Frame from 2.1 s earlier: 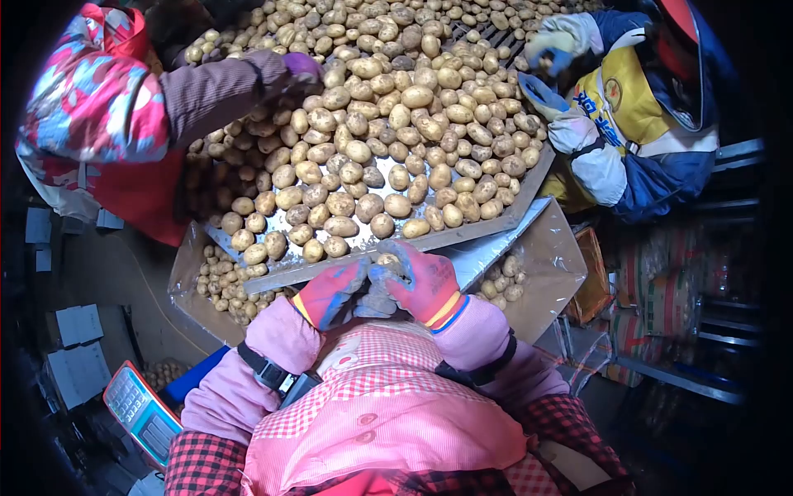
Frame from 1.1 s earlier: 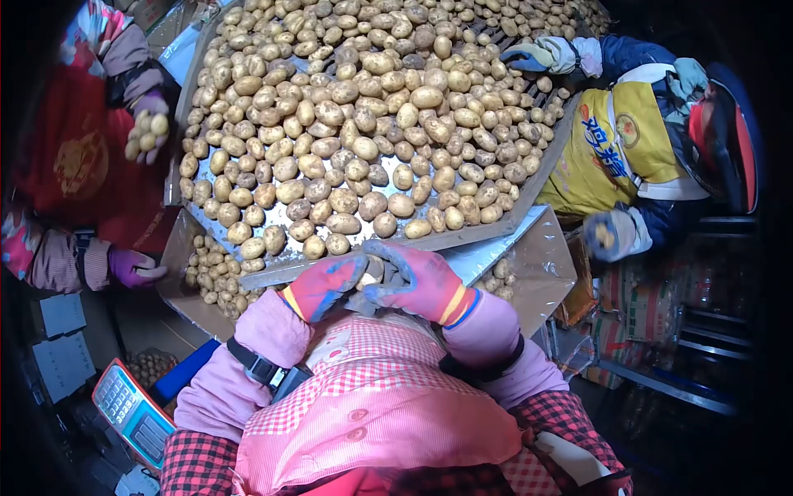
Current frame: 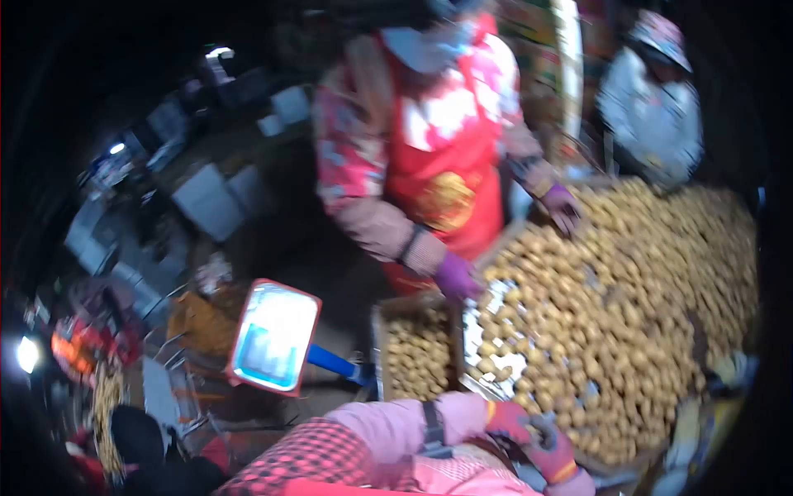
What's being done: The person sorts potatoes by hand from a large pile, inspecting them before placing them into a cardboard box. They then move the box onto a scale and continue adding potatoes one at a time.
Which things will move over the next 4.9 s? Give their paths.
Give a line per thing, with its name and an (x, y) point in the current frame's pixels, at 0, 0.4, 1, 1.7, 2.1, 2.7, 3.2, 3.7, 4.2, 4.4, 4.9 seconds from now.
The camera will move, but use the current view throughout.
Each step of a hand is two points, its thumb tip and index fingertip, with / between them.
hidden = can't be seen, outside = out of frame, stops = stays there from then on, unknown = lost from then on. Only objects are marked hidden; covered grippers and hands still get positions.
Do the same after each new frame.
yellow potato: (545, 445) (540, 448) (505, 379) hidden hidden hidden hidden hidden hidden hidden hidden
left hand: (521, 443)/(529, 435) (534, 462)/(548, 452) (514, 363)/(514, 376) (473, 326)/(476, 318) (546, 370)/(550, 364) (550, 368)/(551, 367) (532, 372)/(528, 380) (546, 395)/(548, 388) (536, 385)/(532, 384) stops
right hand: (520, 440)/(528, 416) (553, 453)/(554, 447) (613, 434)/(625, 435) (601, 432)/(617, 421) (611, 495)/(620, 483) outside outside outside outside outside (641, 457)/(659, 457)

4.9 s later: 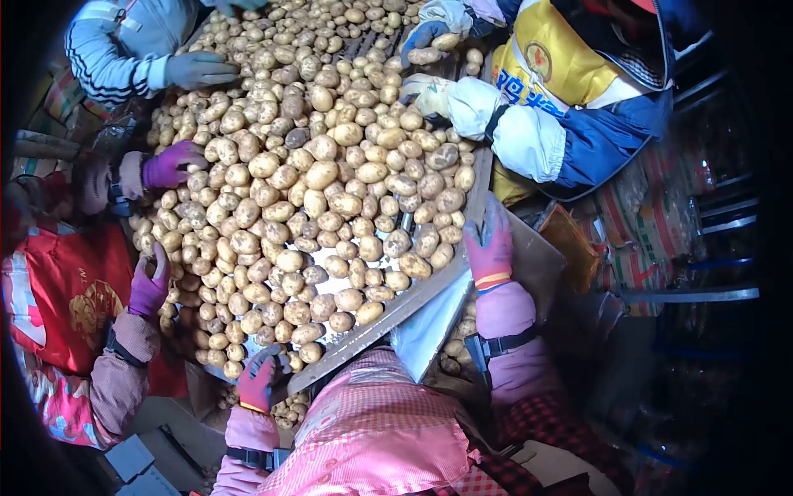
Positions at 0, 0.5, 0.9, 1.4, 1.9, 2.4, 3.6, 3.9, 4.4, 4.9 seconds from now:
yellow potato: hidden hidden hidden hidden (308, 151) (293, 265) hidden hidden hidden hidden
left hand: (270, 361)/(275, 349) (267, 360)/(273, 349) (267, 361)/(273, 347) (262, 355)/(271, 343) (258, 360)/(265, 348) (263, 357)/(269, 347) (266, 368)/(276, 355) (273, 360)/(292, 355) stops
right hand: (466, 224)/(492, 194) (431, 154)/(441, 141) (307, 194)/(301, 158) (403, 202)/(401, 193) (301, 158)/(323, 128) (288, 287)/(290, 259) (259, 283)/(252, 250) (443, 272)/(432, 268) (295, 176)/(296, 144) (323, 265)/(311, 238)

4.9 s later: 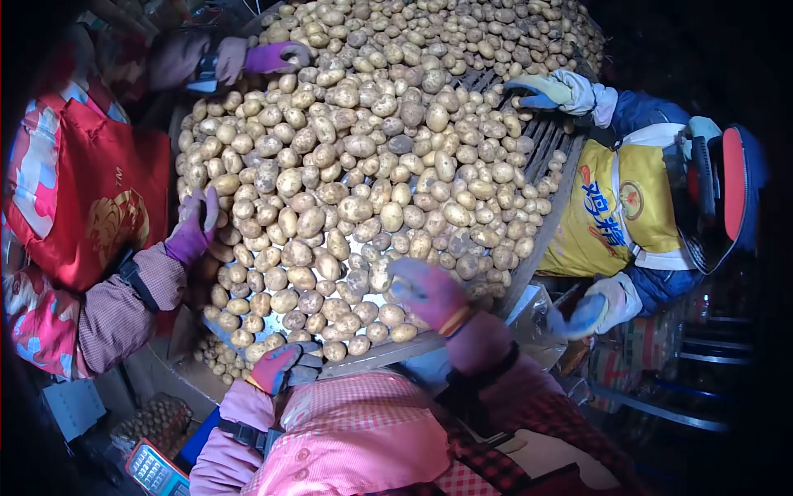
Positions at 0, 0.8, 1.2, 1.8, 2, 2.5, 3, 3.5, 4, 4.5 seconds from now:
handful of yellow potatoes: hidden hidden (328, 310) (328, 320) (323, 323) (336, 332) (316, 340) (314, 348) (321, 344) (334, 346)
left hand: (294, 349)/(312, 348) (310, 325)/(329, 321) (313, 286)/(347, 287) (311, 298)/(338, 295) (309, 301)/(335, 300) (333, 307)/(355, 295) (310, 317)/(327, 306) (306, 319)/(326, 316) (315, 315)/(335, 311) (328, 316)/(348, 314)
right hand: (399, 288)/(397, 259) (393, 238)/(412, 216) (448, 230)/(461, 207) (464, 211)/(482, 184) (460, 236)/(471, 203) (447, 220)/(461, 190) (358, 257)/(358, 229) (456, 234)/(485, 203) (388, 277)/(394, 241) (437, 210)/(447, 198)

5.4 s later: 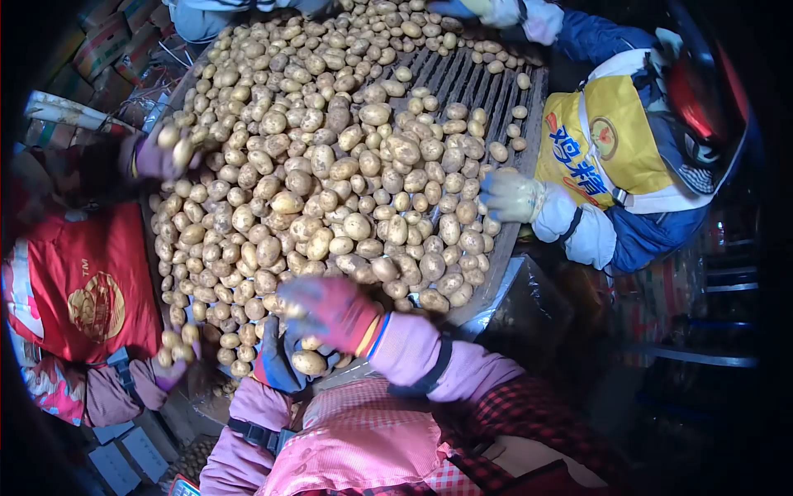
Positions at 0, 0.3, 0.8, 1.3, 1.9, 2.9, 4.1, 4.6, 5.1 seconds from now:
handful of yellow potatoes: (309, 357) (286, 358) (295, 355) (283, 354) (273, 363) (252, 454) (270, 484) outside outside
pair of potatoes: hidden hidden hidden hidden hidden (269, 414) (276, 428) (303, 451) (311, 434)
left hand: (277, 318)/(319, 318) (258, 332)/(298, 326) (266, 326)/(303, 324) (251, 328)/(286, 319) (246, 343)/(287, 330) (233, 448)/(240, 444) (261, 482)/(262, 477) (281, 492)/(286, 477) outside
right hand: (294, 322)/(289, 293) (421, 230)/(436, 201) (358, 231)/(372, 204) (441, 206)/(460, 182) (414, 228)/(429, 194) (246, 407)/(243, 395) (257, 410)/(254, 428) (288, 437)/(291, 452) (298, 417)/(295, 434)

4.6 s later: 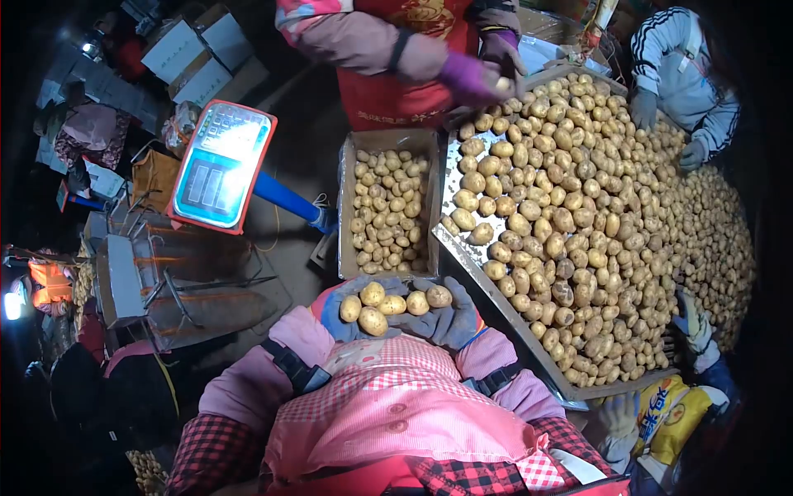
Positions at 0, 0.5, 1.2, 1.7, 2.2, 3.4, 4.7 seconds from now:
handful of yellow potatoes: (372, 308) (377, 325) (344, 286) hidden hidden hidden hidden
pair of potatoes: (429, 299) (446, 301) (453, 313) (512, 292) hidden hidden hidden
left hand: (385, 289)/(410, 289) (385, 313)/(403, 309) (350, 262)/(346, 275) (300, 196)/(332, 201) (263, 320)/(272, 312) (265, 287)/(280, 289) (306, 256)/(317, 267)
right hand: (451, 277)/(412, 282) (470, 282)/(437, 282) (474, 298)/(449, 299) (546, 289)/(514, 274) (383, 210)/(393, 200) (393, 292)/(400, 276) (414, 328)/(448, 298)

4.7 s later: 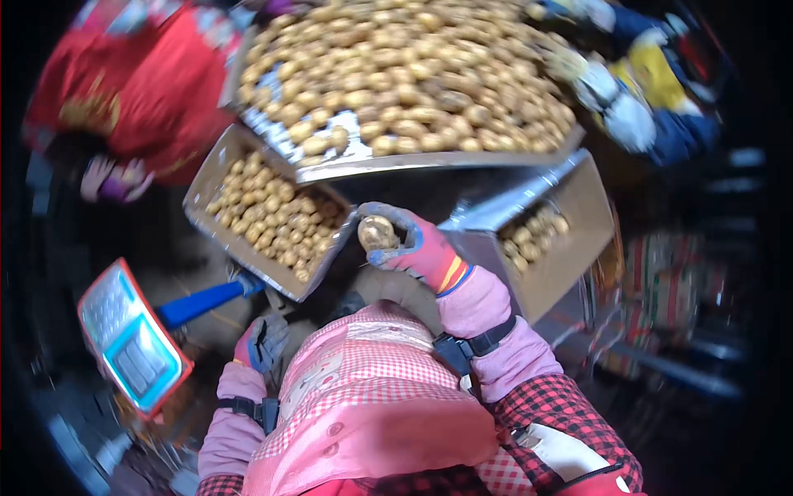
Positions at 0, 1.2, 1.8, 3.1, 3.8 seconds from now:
plastic-lined cardboard box with a few potatoes: (535, 242) (549, 236) (539, 220) (541, 165) (541, 165)
left hand: (256, 318)/(274, 315) (277, 334)/(291, 329) (240, 337)/(252, 333) (265, 338)/(279, 330) (271, 363)/(282, 352)
right hand: (371, 261)/(366, 207) (538, 212)/(543, 209) (452, 221)/(458, 197) (467, 69)/(472, 53) (365, 75)/(357, 50)

